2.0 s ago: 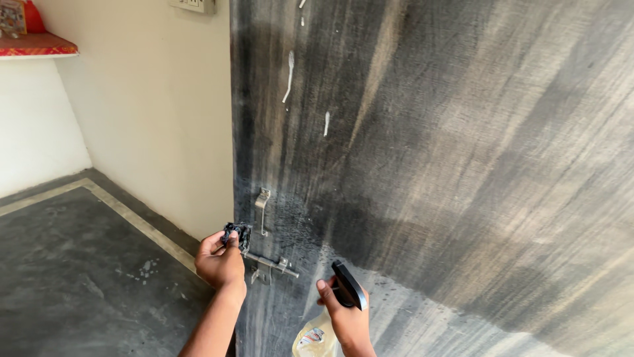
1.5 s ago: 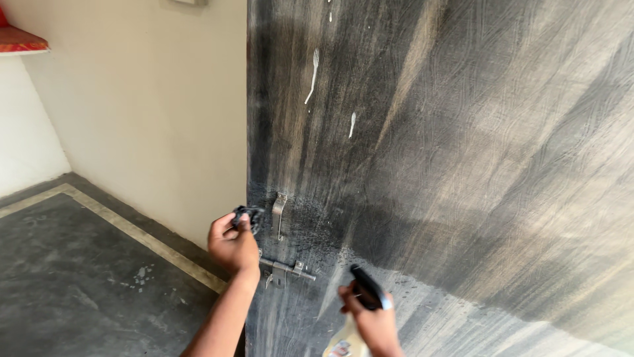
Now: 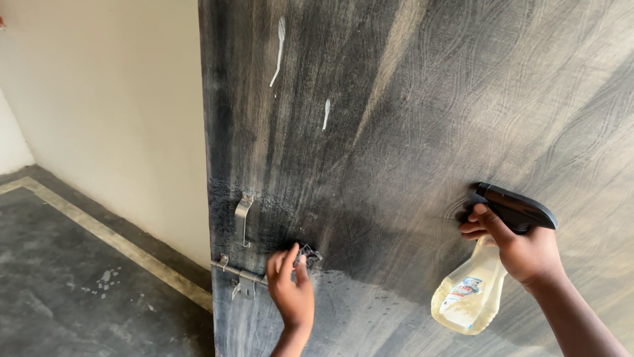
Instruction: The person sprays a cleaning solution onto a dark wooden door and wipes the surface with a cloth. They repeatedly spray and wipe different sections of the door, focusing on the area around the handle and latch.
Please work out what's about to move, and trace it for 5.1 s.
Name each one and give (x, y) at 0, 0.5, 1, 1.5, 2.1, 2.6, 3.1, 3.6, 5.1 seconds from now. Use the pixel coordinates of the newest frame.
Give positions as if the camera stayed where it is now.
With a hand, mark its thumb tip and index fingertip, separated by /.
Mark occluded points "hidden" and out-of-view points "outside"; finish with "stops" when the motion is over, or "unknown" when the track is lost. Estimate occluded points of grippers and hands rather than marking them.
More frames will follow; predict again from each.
small dark cleaning cloth: (308, 256) (312, 253) (277, 218) (281, 215) (275, 209) (260, 205) (266, 205) (264, 212) (261, 257)
left hand: (301, 261)/(295, 245) (307, 255)/(303, 242) (284, 232)/(279, 219) (284, 224)/(279, 213) (280, 222)/(278, 207) (266, 218)/(260, 207) (265, 216)/(262, 205) (267, 223)/(264, 212) (263, 262)/(257, 252)

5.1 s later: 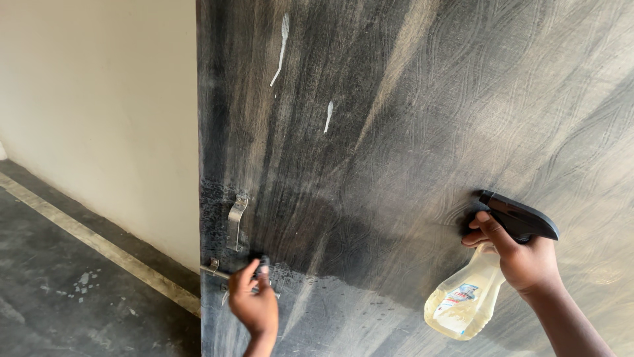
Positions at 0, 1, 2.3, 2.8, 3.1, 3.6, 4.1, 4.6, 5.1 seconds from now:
small dark cleaning cloth: (261, 266) (303, 279) (269, 247) (257, 222) (252, 247) (252, 235) (252, 244) (224, 207) (231, 200)
left hand: (262, 271)/(257, 261) (310, 283)/(301, 273) (272, 254)/(265, 241) (260, 232)/(250, 224) (254, 250)/(244, 241) (253, 234)/(244, 226) (252, 250)/(246, 241) (234, 213)/(229, 204) (228, 199)/(227, 190)

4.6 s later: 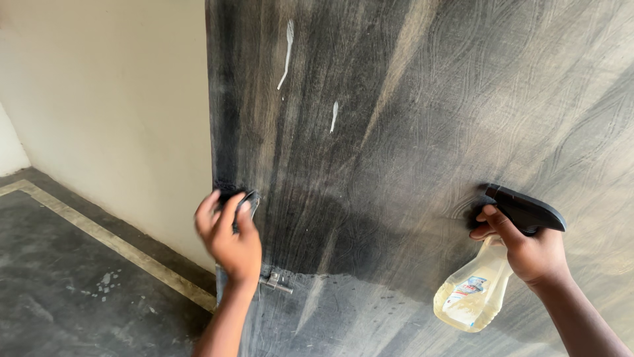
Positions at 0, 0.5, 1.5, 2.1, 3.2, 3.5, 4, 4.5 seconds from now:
small dark cleaning cloth: (236, 201) (242, 196) (227, 181) (231, 194) (220, 215) (219, 210) (224, 225) (233, 234)
left hand: (245, 207)/(240, 198) (240, 195)/(238, 185) (230, 180)/(222, 174) (235, 203)/(236, 191) (217, 224)/(218, 210) (215, 220)/(216, 204) (226, 231)/(226, 218) (234, 238)/(237, 226)

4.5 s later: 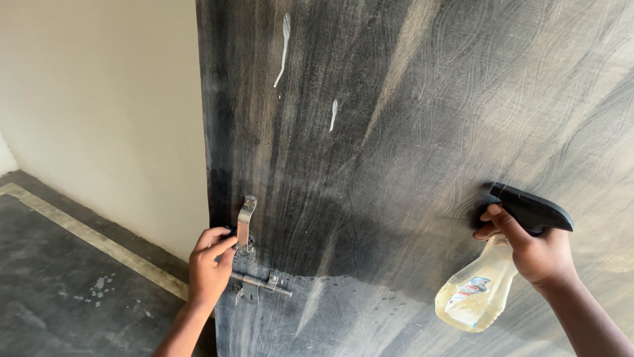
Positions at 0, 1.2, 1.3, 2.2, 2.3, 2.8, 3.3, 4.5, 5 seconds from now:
small dark cleaning cloth: (232, 241) (227, 250) (213, 243) (246, 264) (225, 254) (244, 257) (248, 259) (206, 247) (244, 267)
left hand: (233, 245)/(236, 233) (234, 252)/(222, 243) (214, 243)/(203, 236) (252, 262)/(239, 255) (232, 247)/(219, 242) (251, 258)/(238, 252) (251, 259)/(241, 251) (211, 250)/(203, 240) (246, 268)/(239, 257)
right hand: (493, 212)/(489, 217) (491, 211)/(488, 213) (493, 210)/(490, 212) (484, 206)/(483, 206) (482, 204)/(482, 203) (483, 204)/(482, 199) (483, 206)/(483, 198) (486, 205)/(486, 203) (489, 203)/(488, 202)

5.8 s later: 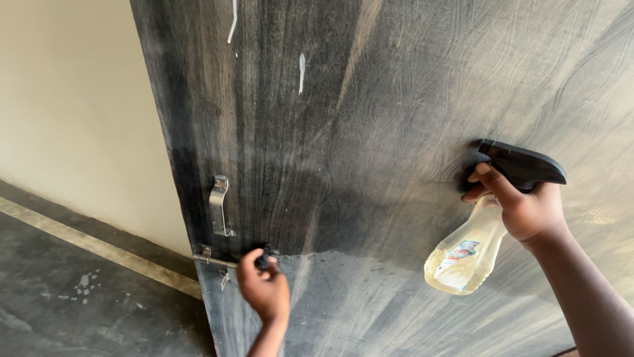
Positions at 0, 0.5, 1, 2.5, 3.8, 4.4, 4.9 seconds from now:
small dark cleaning cloth: (266, 259) (284, 269) (296, 268) (302, 269) (301, 260) (329, 263) (337, 267)
left hand: (270, 259)/(261, 251) (289, 268)/(280, 262) (302, 269)/(297, 261) (305, 270)/(299, 262) (305, 260)/(298, 253) (332, 265)/(326, 257) (337, 273)/(336, 261)

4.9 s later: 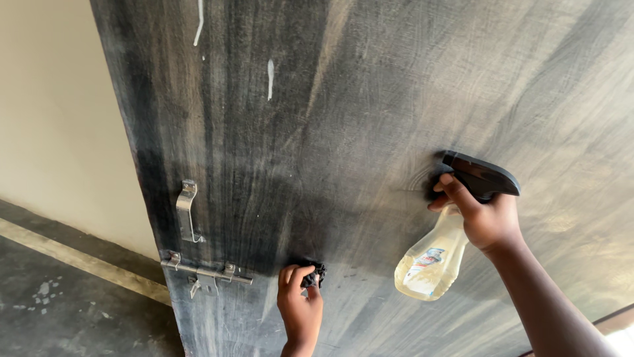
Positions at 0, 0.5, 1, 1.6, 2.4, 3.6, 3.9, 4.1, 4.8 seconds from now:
clear spray bottle with black trigger: (449, 229) (454, 237) outside outside outside (278, 238) (296, 236) (289, 239) (292, 240)
small dark cleaning cloth: (313, 275) (318, 271) (330, 318) (347, 344) outside (361, 300) (342, 289) (337, 289) (342, 293)
left hand: (314, 281)/(312, 269) (318, 272)/(315, 262) (333, 333)/(324, 300) outside/(326, 311) (330, 344)/outside (320, 207)/(309, 203) (322, 209)/(313, 206) (318, 207)/(305, 207) (318, 207)/(306, 212)
right hand: (445, 181)/(444, 176) (446, 183)/(440, 173) (354, 329)/(341, 333) outside/(336, 319) outside/(360, 339) (350, 290)/(364, 284) (331, 286)/(343, 282) stops

